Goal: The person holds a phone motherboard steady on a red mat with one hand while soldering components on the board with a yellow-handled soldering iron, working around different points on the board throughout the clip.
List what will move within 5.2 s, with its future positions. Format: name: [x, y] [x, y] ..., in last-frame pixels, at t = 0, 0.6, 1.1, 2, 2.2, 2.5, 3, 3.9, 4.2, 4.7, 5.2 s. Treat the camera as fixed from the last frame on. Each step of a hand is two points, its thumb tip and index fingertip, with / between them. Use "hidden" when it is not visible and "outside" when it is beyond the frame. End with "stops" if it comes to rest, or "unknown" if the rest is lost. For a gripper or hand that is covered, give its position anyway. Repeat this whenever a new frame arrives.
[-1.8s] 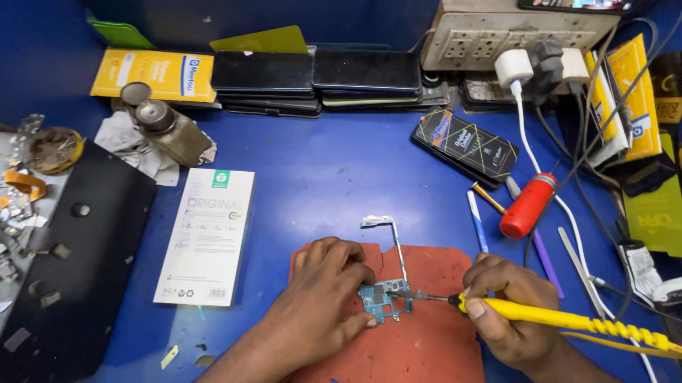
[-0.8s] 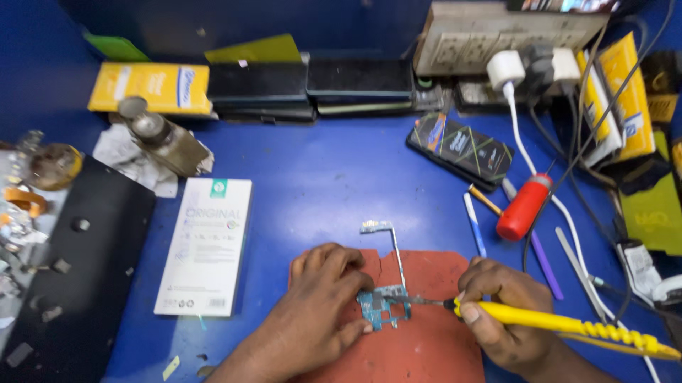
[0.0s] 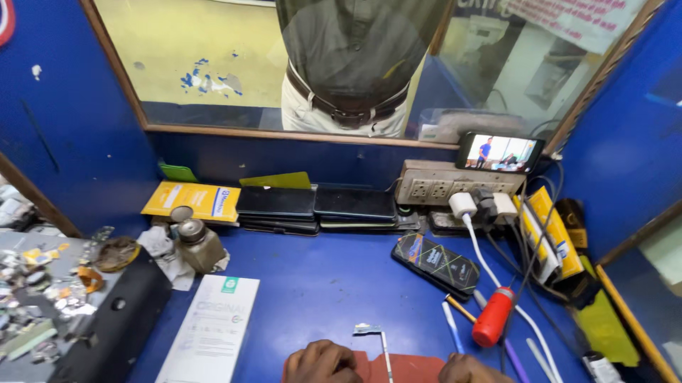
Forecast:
blue phone motherboard: [384, 347] outside outside outside outside outside outside outside outside stops
left hand: [359, 382]/[353, 381] outside outside outside/[355, 380] outside/[353, 382] outside/[354, 381] outside/[352, 381] outside outside stops
right hand: [439, 381]/outside outside outside outside/[446, 374] outside/[445, 376] outside/[444, 377] [436, 382]/[443, 376] outside outside stops

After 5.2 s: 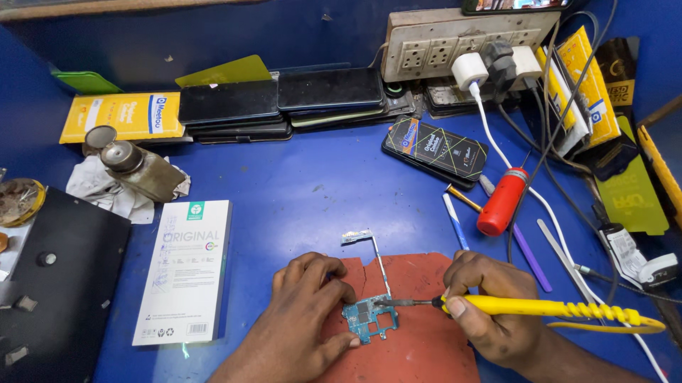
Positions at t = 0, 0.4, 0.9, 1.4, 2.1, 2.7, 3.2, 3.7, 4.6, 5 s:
yellow-handled soldering iron: [511, 306] [507, 301] [502, 296] [496, 296] [497, 293] [498, 296] [500, 290] [505, 293] [500, 290] [500, 289]
blue phone motherboard: [370, 316] [370, 311] [367, 306] [362, 301] stops
left hand: [355, 346]/[351, 301] [354, 339]/[349, 298] [351, 334]/[344, 295] [351, 332]/[342, 291] [351, 334]/[342, 289] [350, 330]/[343, 291] [348, 324]/[343, 285] stops
right hand: [453, 299]/[457, 299] [452, 294]/[456, 295] [450, 290]/[453, 290] [446, 290]/[456, 285] [446, 289]/[456, 284] [446, 290]/[457, 286] [448, 286]/[457, 282] stops

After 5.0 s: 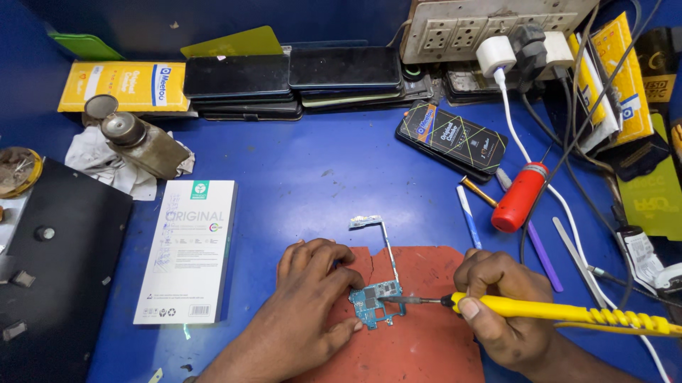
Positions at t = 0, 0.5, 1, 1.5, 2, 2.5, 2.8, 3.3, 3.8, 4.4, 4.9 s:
left hand: [357, 328]/[357, 286] [355, 329]/[357, 289] [357, 332]/[357, 292] [356, 334]/[356, 294] [356, 332]/[356, 291] [356, 331]/[358, 288] [357, 330]/[357, 289] [356, 330]/[358, 290] [359, 332]/[359, 291] [355, 332]/[358, 288] [347, 306]/[349, 284]

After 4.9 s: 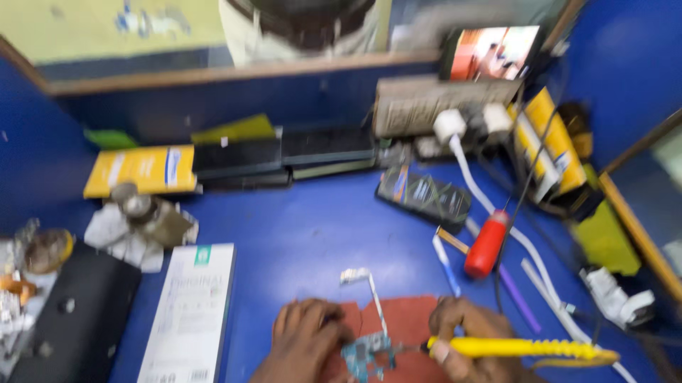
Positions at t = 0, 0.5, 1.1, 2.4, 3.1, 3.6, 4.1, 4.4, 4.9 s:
yellow-handled soldering iron: [494, 347] [495, 350] [497, 355] [492, 357] [478, 352] [470, 367] [476, 372] [477, 371] [483, 375]
blue phone motherboard: [369, 356] [371, 294] [367, 362] [365, 360] [359, 355] [358, 360] [360, 365] stops
left hand: [341, 360]/[342, 336] [345, 319]/[341, 314] outside/[347, 346] outside/[345, 345] [341, 381]/[340, 342] outside/[340, 348] outside/[342, 353] stops
right hand: [444, 345]/[454, 341] [432, 327]/[441, 325] [441, 348]/[449, 346] [439, 350]/[447, 347] [433, 347]/[441, 343] [428, 363]/[436, 357] [431, 367]/[440, 363] stops

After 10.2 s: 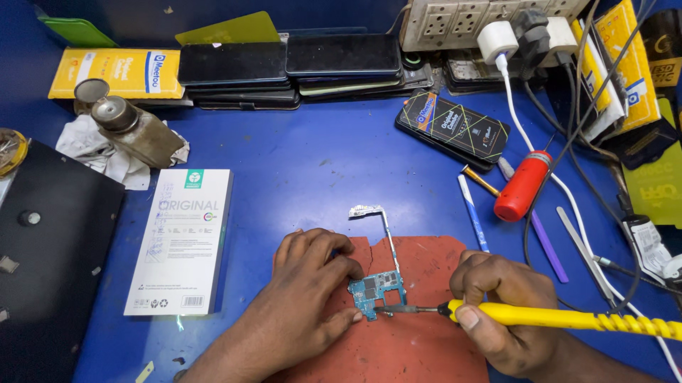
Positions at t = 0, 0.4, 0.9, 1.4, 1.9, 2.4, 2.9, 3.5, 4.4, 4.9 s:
yellow-handled soldering iron: [524, 316] [522, 317] [521, 313] [519, 312] [523, 309] [526, 317] [548, 318] [574, 314] [553, 287] [555, 293]
blue phone motherboard: [376, 294] [376, 294] [376, 293] [376, 294] [377, 293] [377, 297] [381, 302] [387, 305] [373, 277] [374, 279]
left hand: [356, 320]/[356, 278] [356, 318]/[355, 279] [356, 319]/[354, 279] [355, 319]/[355, 281] [358, 319]/[356, 280] [356, 323]/[356, 281] [361, 337]/[361, 287] [379, 348]/[370, 266] [366, 314]/[353, 242] [368, 316]/[354, 244]
right hand: [465, 304]/[473, 302] [464, 308]/[472, 304] [464, 305]/[472, 301] [461, 303]/[470, 299] [463, 301]/[472, 297] [466, 307]/[473, 302] [485, 306]/[495, 301] [507, 300]/[519, 293] [480, 278]/[494, 276] [477, 282]/[489, 280]

